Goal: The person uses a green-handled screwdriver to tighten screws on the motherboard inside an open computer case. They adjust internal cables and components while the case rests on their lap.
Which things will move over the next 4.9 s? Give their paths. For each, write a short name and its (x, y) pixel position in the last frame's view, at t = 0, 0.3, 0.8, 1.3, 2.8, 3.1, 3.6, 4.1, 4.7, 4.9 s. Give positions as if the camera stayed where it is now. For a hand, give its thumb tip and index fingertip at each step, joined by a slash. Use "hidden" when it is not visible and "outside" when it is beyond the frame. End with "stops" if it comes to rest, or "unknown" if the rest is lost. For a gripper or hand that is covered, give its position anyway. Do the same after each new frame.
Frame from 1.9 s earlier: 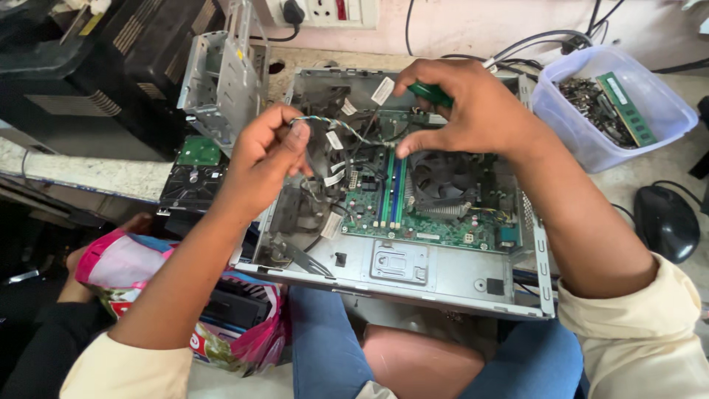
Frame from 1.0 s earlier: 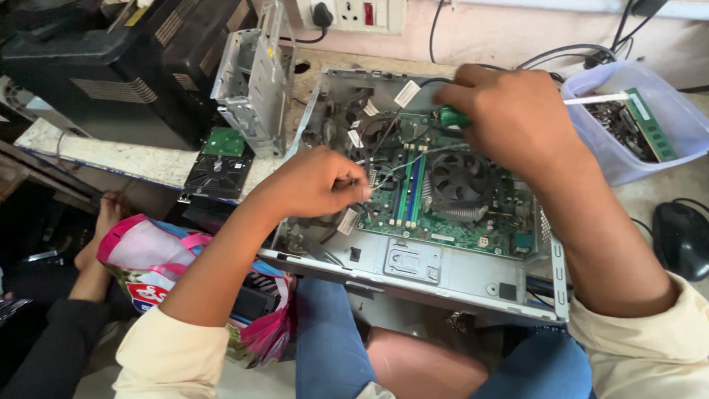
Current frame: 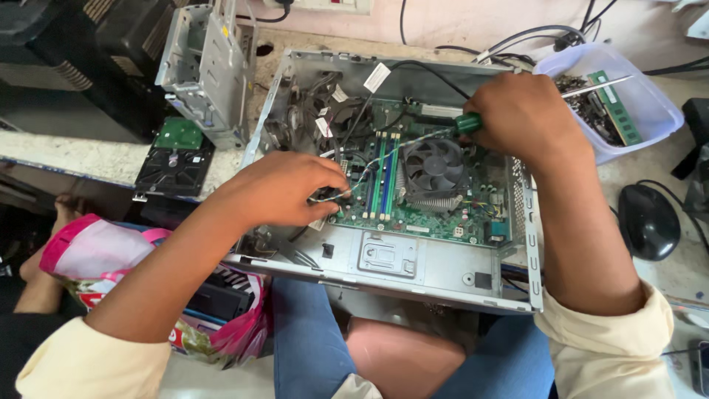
green-handled screwdriver: (472, 122) (467, 125) (469, 123) (469, 124) (483, 133) (489, 122) (498, 108) (505, 96) (487, 103) (405, 131)
thin twisted green-white wire: (392, 151) (391, 153) (390, 156) (390, 154) (393, 141) (392, 138) (402, 132) (405, 127) (396, 140) (396, 133)
left hand: (331, 213)/(344, 193) (334, 212)/(337, 201) (325, 212)/(329, 205) (323, 217)/(324, 207) (330, 221)/(319, 210) (330, 220)/(317, 209) (330, 219)/(319, 208) (328, 216)/(318, 207) (343, 164)/(338, 145) (333, 161)/(319, 82)
right hand: (477, 136)/(471, 116) (485, 127)/(477, 116) (486, 125)/(479, 114) (488, 126)/(483, 115) (504, 132)/(499, 119) (496, 127)/(489, 108) (487, 120)/(482, 110) (487, 105)/(487, 85) (480, 112)/(457, 62) (421, 137)/(347, 104)

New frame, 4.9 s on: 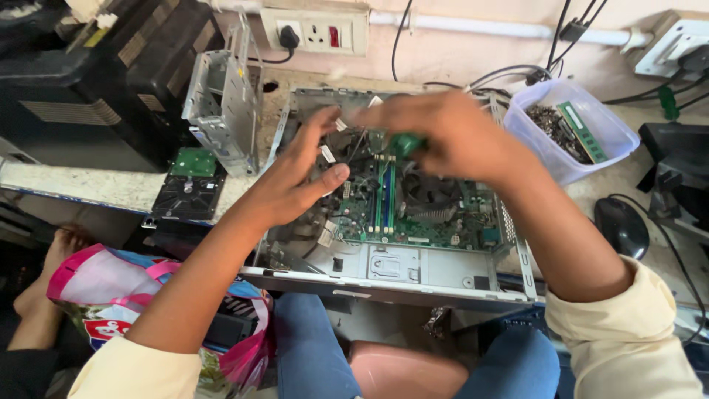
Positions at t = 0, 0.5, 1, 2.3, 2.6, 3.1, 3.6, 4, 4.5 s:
green-handled screwdriver: (408, 144) (481, 92) (608, 59) (472, 112) (469, 115) (467, 114) (483, 96) (470, 119) (485, 99)
thin twisted green-white wire: (397, 151) (397, 134) (412, 137) hidden hidden hidden hidden hidden hidden
black cable with white tag and orange plug: (390, 99) (390, 99) (390, 99) (390, 99) (386, 99) (379, 94) (400, 92) (414, 96) (420, 97)
left hand: (346, 171)/(334, 108) (348, 203)/(360, 170) (351, 212)/(355, 202) (385, 151)/(397, 141) (366, 142)/(366, 133) (359, 144)/(357, 128) (394, 112)/(395, 87) (412, 98)/(405, 91) (405, 117)/(409, 99)
right hand: (421, 150)/(362, 122) (440, 106)/(428, 67) (572, 22)/(575, 25) (455, 120)/(460, 109) (456, 124)/(460, 107) (456, 124)/(461, 108) (481, 102)/(476, 87) (453, 133)/(460, 112) (469, 110)/(468, 94)

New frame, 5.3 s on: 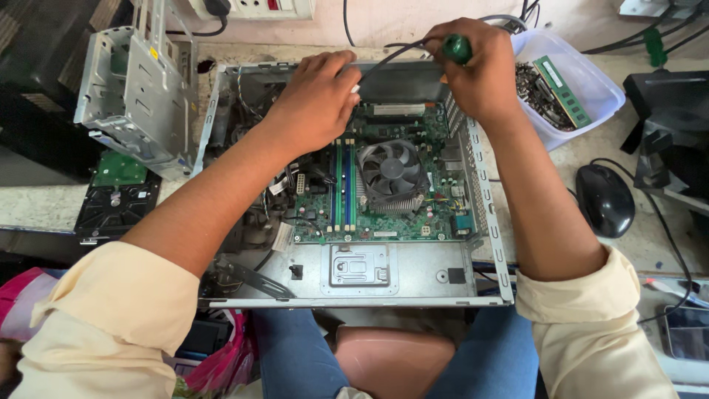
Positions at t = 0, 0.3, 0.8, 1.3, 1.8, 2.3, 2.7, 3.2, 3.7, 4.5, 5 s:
green-handled screwdriver: (456, 50) (450, 57) (451, 57) (443, 62) (433, 72) (440, 70) (439, 69) (441, 67) (444, 68) (437, 74) (395, 67)
black cable with white tag and orange plug: (374, 67) (355, 54) (324, 34) (338, 66) (337, 65) (363, 62) (359, 61) (348, 34) (334, 69) (326, 65) (322, 61)
left hand: (355, 97)/(356, 76) (285, 71)/(286, 10) (294, 75)/(308, 42) (343, 131)/(333, 123) (324, 111)/(328, 101) (337, 102)/(337, 90) (329, 98)/(328, 88) (310, 82)/(327, 64) (317, 126)/(308, 117) (311, 136)/(301, 121) (320, 125)/(306, 113)
right hand: (430, 49)/(433, 39) (422, 65)/(429, 44) (419, 59)/(427, 48) (416, 72)/(420, 61) (409, 84)/(413, 68) (415, 85)/(421, 70) (413, 83)/(418, 66) (416, 81)/(420, 68) (417, 81)/(423, 67) (414, 86)/(421, 75) (372, 86)/(381, 77)

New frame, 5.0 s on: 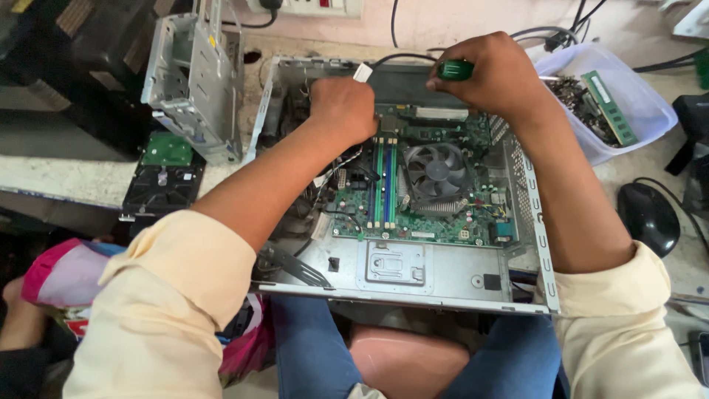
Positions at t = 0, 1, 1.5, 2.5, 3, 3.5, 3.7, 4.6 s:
green-handled screwdriver: (456, 71) (460, 84) stops
black cable with white tag and orange plug: (379, 61) (380, 60) (386, 64) (381, 60) (381, 63) (380, 62) (390, 67) (394, 67)
left hand: (369, 124)/(355, 110) (370, 125)/(357, 112) (374, 126)/(360, 118) (366, 123)/(361, 122) (373, 129)/(362, 122) (375, 126)/(359, 114) (378, 128)/(366, 120) (368, 117)/(366, 116)
right hand: (431, 89)/(439, 80) (438, 105)/(450, 83) (438, 106)/(449, 84) (439, 109)/(451, 87) stops

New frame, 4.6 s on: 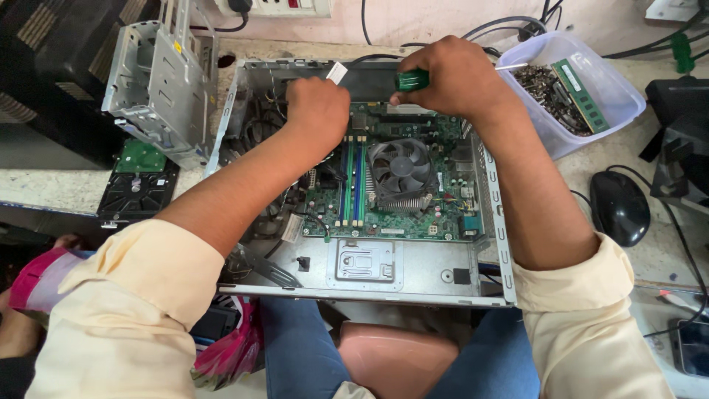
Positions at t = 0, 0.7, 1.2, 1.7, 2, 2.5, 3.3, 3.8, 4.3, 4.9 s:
black cable with white tag and orange plug: (354, 61) (314, 28) (331, 54) (346, 62) (349, 65) (343, 59) (359, 69) (370, 86) (332, 56) (345, 60)
left hand: (332, 112)/(331, 111) (335, 95)/(316, 89) (306, 120)/(321, 104) (309, 119)/(328, 113) (310, 117)/(329, 113) (303, 110)/(318, 106) (314, 129)/(327, 124) (310, 131)/(325, 126) (293, 122)/(307, 103) (349, 179)/(358, 136)

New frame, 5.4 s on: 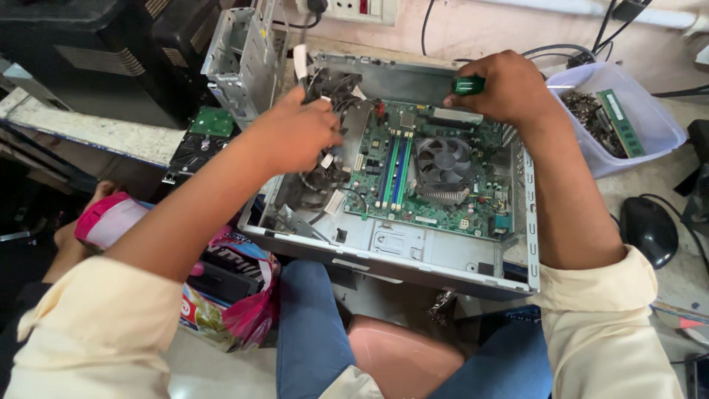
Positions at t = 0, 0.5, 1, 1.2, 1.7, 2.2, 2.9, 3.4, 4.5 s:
green-handled screwdriver: (470, 85) (469, 86) (472, 87) (475, 87) (470, 89) (468, 88) (467, 89) (466, 89) (592, 25)
black cable with white tag and orange plug: (304, 39) (309, 48) (170, 149) (241, 109) (370, 37) (374, 37) (359, 33) (331, 27) hidden
bundle of dusty power cables: (330, 139) (328, 123) (331, 136) (340, 132) (334, 139) (334, 139) (334, 139) (334, 139) hidden
left hand: (311, 155)/(334, 144) (330, 163)/(337, 136) (337, 135)/(312, 88) (330, 118)/(321, 98) (379, 109)/(377, 104) (377, 106)/(368, 94) (380, 101)/(371, 88) (356, 109)/(357, 100) (422, 108)/(441, 62)
right hand: (447, 107)/(461, 88) (445, 107)/(460, 90) (447, 108)/(459, 93) (448, 104)/(459, 90) (445, 108)/(460, 93) (442, 106)/(459, 91) (443, 108)/(458, 92) (442, 108)/(457, 91) (585, 19)/outside

